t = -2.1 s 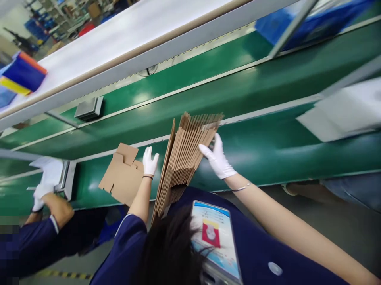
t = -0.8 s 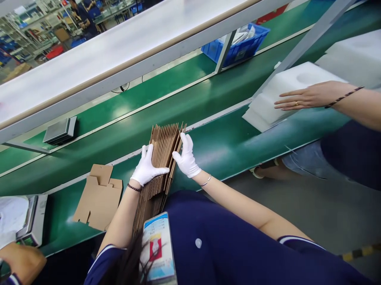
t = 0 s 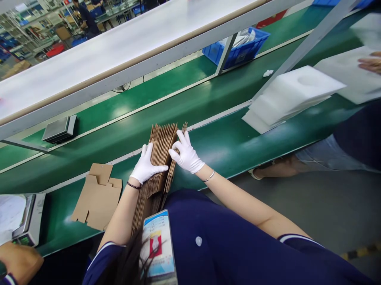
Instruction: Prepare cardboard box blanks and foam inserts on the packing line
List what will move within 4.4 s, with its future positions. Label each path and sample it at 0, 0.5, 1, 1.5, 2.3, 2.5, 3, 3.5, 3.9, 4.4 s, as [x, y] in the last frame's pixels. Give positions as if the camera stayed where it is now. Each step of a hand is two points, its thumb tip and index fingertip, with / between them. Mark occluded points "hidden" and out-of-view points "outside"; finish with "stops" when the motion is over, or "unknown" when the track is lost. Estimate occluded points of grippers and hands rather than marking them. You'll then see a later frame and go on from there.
thick stack of brown cardboard blanks: [157, 170] [151, 170] [149, 171] [150, 175] [153, 177] stops
thin stack of brown cardboard blanks: hidden [172, 158] [171, 160] [202, 152] [206, 154] stops
left hand: [169, 168]/[149, 144] [166, 166]/[149, 143] [165, 164]/[148, 142] [160, 164]/[144, 142] [159, 160]/[141, 142] [159, 160]/[141, 142] [160, 160]/[141, 143] [162, 161]/[143, 142] [163, 160]/[144, 143] [160, 159]/[143, 142]
right hand: [170, 150]/[173, 151] [170, 149]/[170, 143] [166, 149]/[169, 150] [221, 131]/[218, 127] [157, 150]/[151, 146] [156, 151]/[152, 146] [159, 150]/[150, 143] [161, 150]/[155, 145] [162, 150]/[155, 146] [161, 150]/[150, 146]

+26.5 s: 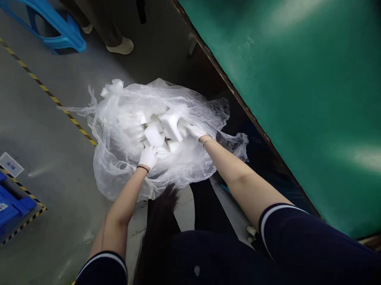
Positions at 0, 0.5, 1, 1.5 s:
white foam insert with cutout: [154, 134] [152, 134] [147, 154] [307, 93]
white foam insert with cutout: hidden [192, 132] [186, 154] outside
left hand: [158, 154]/[158, 150] [152, 143]/[148, 140] [136, 154]/[127, 143] [314, 51]/outside

